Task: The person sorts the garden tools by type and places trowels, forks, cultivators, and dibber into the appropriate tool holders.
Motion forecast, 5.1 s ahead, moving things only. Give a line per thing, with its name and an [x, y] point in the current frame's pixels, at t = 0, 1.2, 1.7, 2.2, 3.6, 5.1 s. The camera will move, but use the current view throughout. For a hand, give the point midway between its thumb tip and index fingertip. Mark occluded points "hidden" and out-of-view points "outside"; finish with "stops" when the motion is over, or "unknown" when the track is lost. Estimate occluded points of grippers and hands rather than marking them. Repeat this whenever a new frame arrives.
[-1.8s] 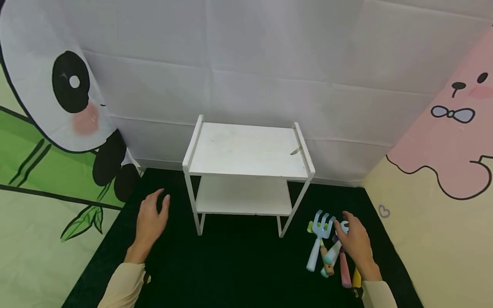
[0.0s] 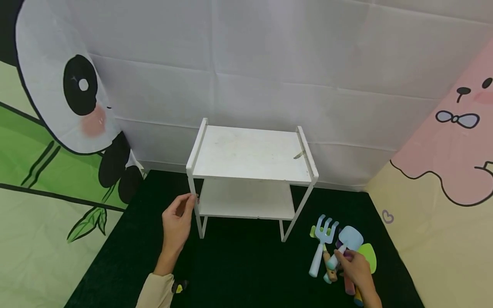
light blue trowel: [344, 248] [345, 247] [345, 244] [341, 244] [328, 246] [288, 206]
right hand: [331, 252] [337, 252] [337, 252] [334, 252] [323, 258] [291, 223]

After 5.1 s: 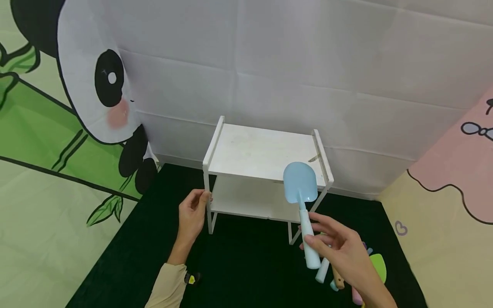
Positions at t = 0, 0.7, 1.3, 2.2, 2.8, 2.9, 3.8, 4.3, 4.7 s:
light blue trowel: [303, 208] [284, 180] [274, 163] [254, 154] [246, 151] [245, 151] [240, 143] stops
right hand: [302, 225] [282, 194] [269, 174] [249, 161] [240, 157] [238, 156] [232, 147] [237, 149] [244, 153]

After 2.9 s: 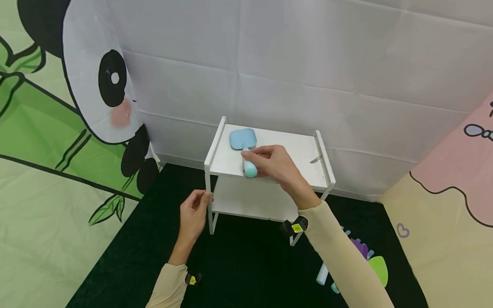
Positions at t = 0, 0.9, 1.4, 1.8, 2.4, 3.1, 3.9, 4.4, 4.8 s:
right hand: [238, 155] [232, 147] [236, 149] [244, 152] [259, 164] [275, 178] [294, 198] [303, 213] [308, 223]

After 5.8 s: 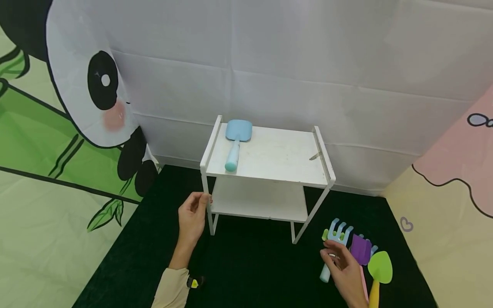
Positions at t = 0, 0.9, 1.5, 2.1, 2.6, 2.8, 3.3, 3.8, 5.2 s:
light blue garden fork: [334, 247] [334, 247] [333, 249] [332, 247] [330, 247] [330, 248] [331, 248] [331, 252] [323, 261]
right hand: [317, 244] [323, 255] [319, 260] [318, 259] [317, 259] [317, 259] [317, 257] [317, 261] [311, 275]

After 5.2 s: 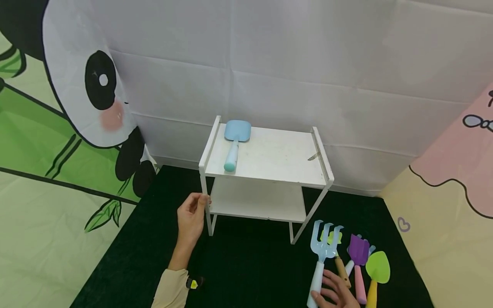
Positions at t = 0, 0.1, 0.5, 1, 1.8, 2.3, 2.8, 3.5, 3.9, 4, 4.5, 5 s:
light blue garden fork: [321, 261] [320, 262] [312, 259] [300, 252] [282, 236] [274, 226] [267, 216] [258, 207] [254, 204] [252, 202] [246, 196] [240, 193]
right hand: [310, 275] [308, 276] [300, 274] [291, 268] [275, 254] [268, 244] [261, 231] [252, 218] [248, 213] [246, 210] [240, 204] [233, 199]

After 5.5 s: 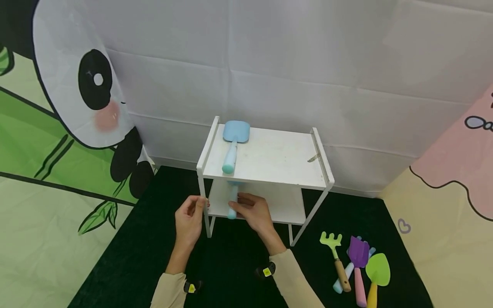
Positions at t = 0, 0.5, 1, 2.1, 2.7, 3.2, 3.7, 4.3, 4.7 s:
right hand: [228, 198] [225, 196] [225, 195] [234, 202] [242, 209] [249, 216] [258, 222] [267, 231] [275, 236]

